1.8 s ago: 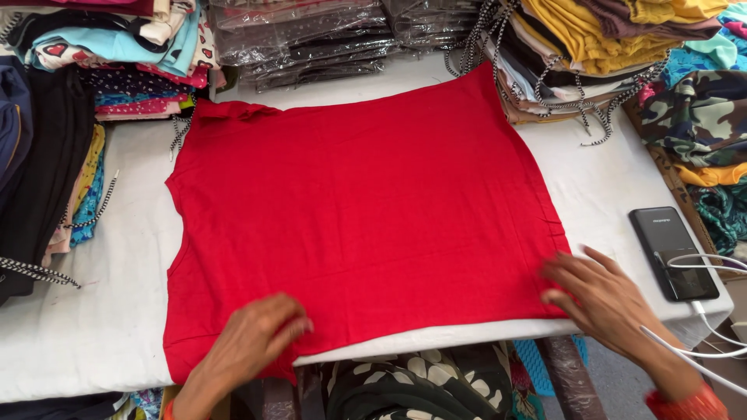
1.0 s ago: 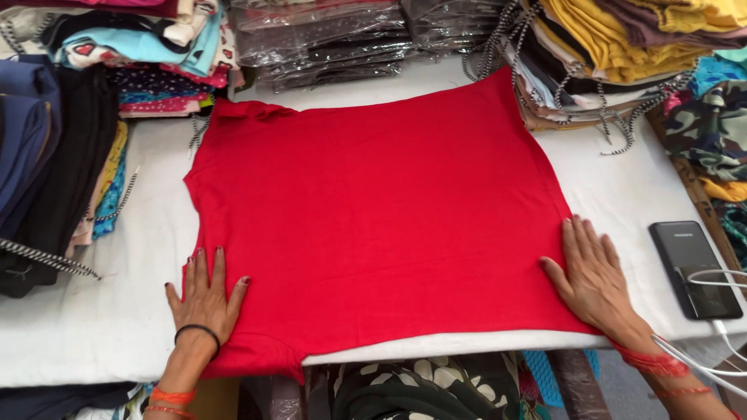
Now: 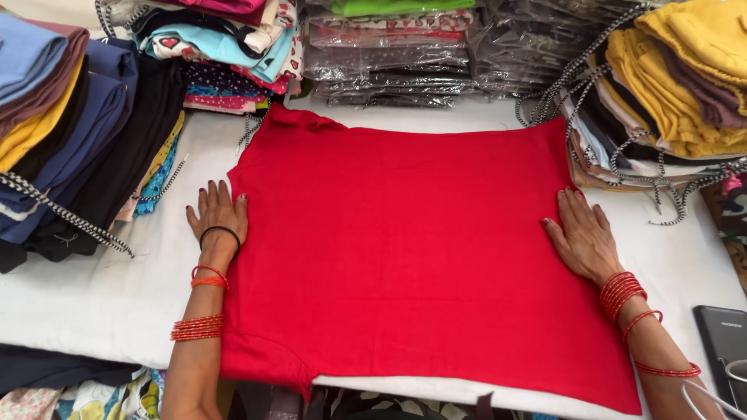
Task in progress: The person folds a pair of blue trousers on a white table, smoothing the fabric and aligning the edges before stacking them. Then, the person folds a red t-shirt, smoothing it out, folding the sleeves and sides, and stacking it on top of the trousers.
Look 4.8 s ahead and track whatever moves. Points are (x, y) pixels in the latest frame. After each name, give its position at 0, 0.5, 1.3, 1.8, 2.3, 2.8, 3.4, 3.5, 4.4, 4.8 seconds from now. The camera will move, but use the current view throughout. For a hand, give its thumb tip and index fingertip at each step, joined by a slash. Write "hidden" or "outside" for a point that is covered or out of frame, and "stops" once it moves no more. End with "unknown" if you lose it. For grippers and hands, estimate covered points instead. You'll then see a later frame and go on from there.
red t-shirt: (409, 254) (407, 253) (401, 252) (399, 252) (397, 247) (404, 248) (396, 245) (396, 244) (401, 213) (400, 207)
left hand: (242, 197)/(220, 183) (247, 221)/(224, 234) (226, 247)/(219, 220) (275, 233)/(268, 203) (333, 303)/(336, 261) (190, 359)/(144, 351) (264, 386)/(257, 363) (261, 392)/(263, 373) (234, 204)/(231, 191) (224, 240)/(216, 244)
right hand: (547, 222)/(562, 191) (547, 223)/(563, 192) (550, 223)/(567, 193) (562, 265)/(573, 226) (500, 344)/(503, 290) (600, 381)/(623, 329) (606, 384)/(603, 373) (608, 370)/(606, 360) (586, 224)/(583, 209) (582, 265)/(601, 222)

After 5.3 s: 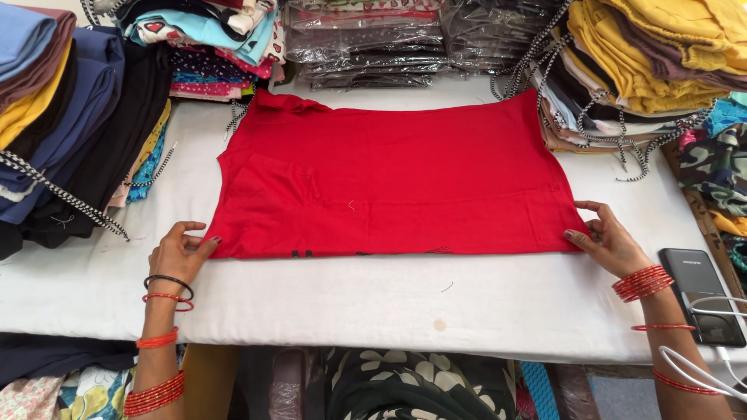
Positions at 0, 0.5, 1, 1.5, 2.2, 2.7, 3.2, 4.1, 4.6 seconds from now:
left hand: (217, 244)/(201, 232) (198, 268)/(185, 252) (313, 275)/(312, 237) (290, 235)/(283, 203) (307, 233)/(294, 198) (265, 223)/(253, 209) (265, 225)/(254, 209) (208, 202)/(238, 206) (217, 211)/(211, 209)
right hand: (570, 237)/(578, 206) (568, 240)/(575, 218) (501, 269)/(499, 226) (472, 218)/(464, 204) (346, 198)/(349, 199) (353, 220)/(341, 217) (341, 194)/(343, 199) (283, 202)/(293, 181) (304, 243)/(295, 237)

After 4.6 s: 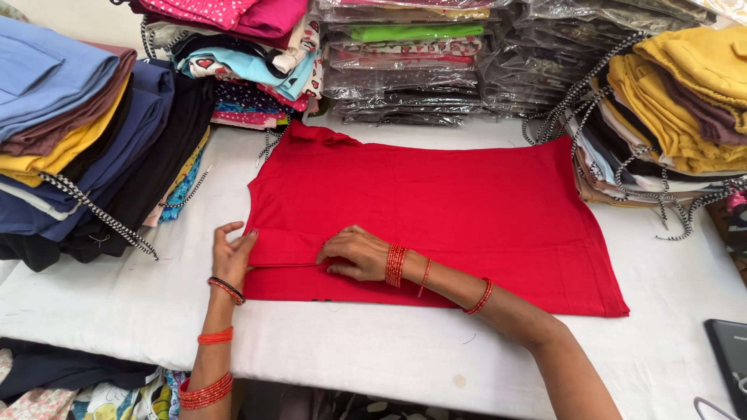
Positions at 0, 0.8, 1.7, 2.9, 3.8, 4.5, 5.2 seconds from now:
red t-shirt: (418, 226) (415, 228) (413, 228) (405, 245) (409, 252) stops
left hand: (249, 231)/(242, 227) (292, 252)/(279, 221) (302, 259)/(301, 228) (326, 173)/(329, 160) (297, 225)/(305, 216) (352, 220)/(350, 192) (260, 187)/(248, 183)
right hand: (331, 270)/(322, 263) (345, 292)/(328, 257) (590, 288)/(600, 252) (550, 170)/(542, 168) (590, 237)/(584, 226) (537, 230)/(550, 198) (392, 240)/(382, 231)

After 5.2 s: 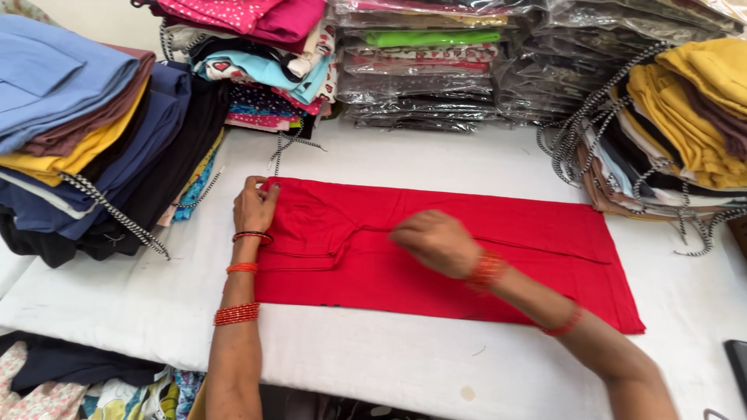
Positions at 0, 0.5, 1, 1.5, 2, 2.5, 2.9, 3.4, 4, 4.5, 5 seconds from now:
left hand: (275, 185)/(264, 180) (270, 189)/(260, 180) (258, 195)/(275, 181) (270, 198)/(276, 193) (268, 196)/(268, 189) (288, 192)/(277, 201) (276, 219)/(266, 219) (289, 193)/(276, 182) (274, 204)/(267, 185) (317, 202)/(306, 178) (342, 211)/(332, 183)
right hand: (406, 244)/(396, 235) (319, 252)/(316, 247) (329, 219)/(328, 217) (333, 238)/(329, 236) (350, 182)/(351, 184) (343, 201)/(345, 178) (348, 214)/(346, 188) (330, 230)/(327, 198) (329, 230)/(324, 199) (324, 243)/(326, 203) (400, 219)/(407, 184)

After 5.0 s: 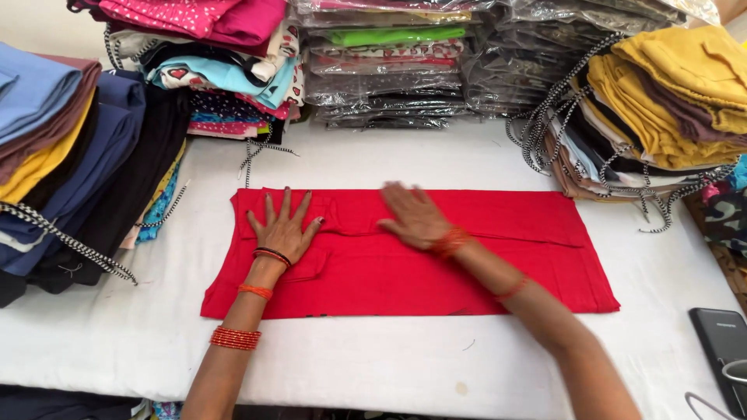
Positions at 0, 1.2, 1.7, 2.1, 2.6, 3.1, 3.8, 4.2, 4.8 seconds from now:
red t-shirt: (399, 252) (396, 253) (392, 250) (397, 249) (387, 247) (360, 254) (361, 248) (330, 237) (313, 245)
left hand: (320, 219)/(307, 191) (345, 226)/(336, 193) (372, 228)/(362, 194) (344, 200)/(333, 171) (417, 226)/(415, 205) (424, 209)/(443, 208) (413, 193)/(420, 186) (306, 159)/(317, 149) (249, 218)/(252, 200)
right hand: (379, 223)/(383, 186) (553, 226)/(558, 196) (551, 231)/(585, 238) (557, 230)/(589, 239) (557, 232)/(577, 239) (453, 213)/(454, 208) (425, 353)/(400, 316) (361, 328)/(363, 269) (354, 352)/(354, 300)

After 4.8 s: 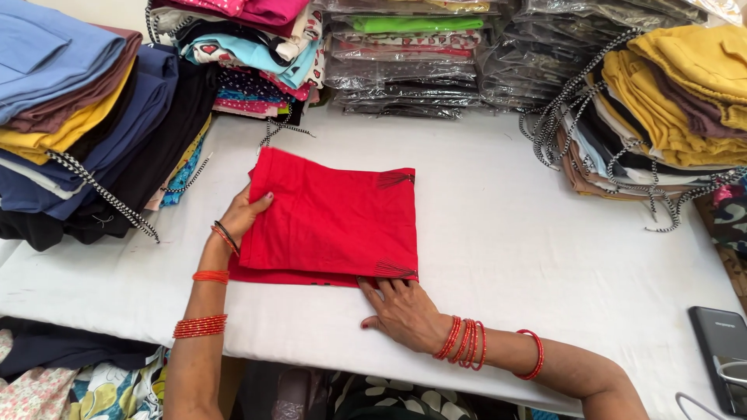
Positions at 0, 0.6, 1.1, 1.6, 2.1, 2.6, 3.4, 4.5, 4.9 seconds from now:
red t-shirt: (330, 224) (334, 227) (349, 227) (452, 228) (463, 230) (470, 243) (475, 244) (467, 246) (461, 242)
left hand: (272, 194)/(276, 178) (281, 216)/(242, 195) (294, 213)/(271, 229) (396, 222)/(373, 211) (399, 262)/(382, 212) (389, 281)/(386, 257) (403, 290)/(412, 288) (410, 193)/(400, 187) (391, 174)/(386, 172)
right hand: (362, 326)/(366, 279) (415, 177)/(436, 185) (420, 170)/(433, 161) (564, 189)/(586, 177) (538, 284)/(552, 267) (570, 309)/(563, 283) (565, 317)/(563, 283) (555, 195)/(549, 177) (522, 195)/(522, 185)

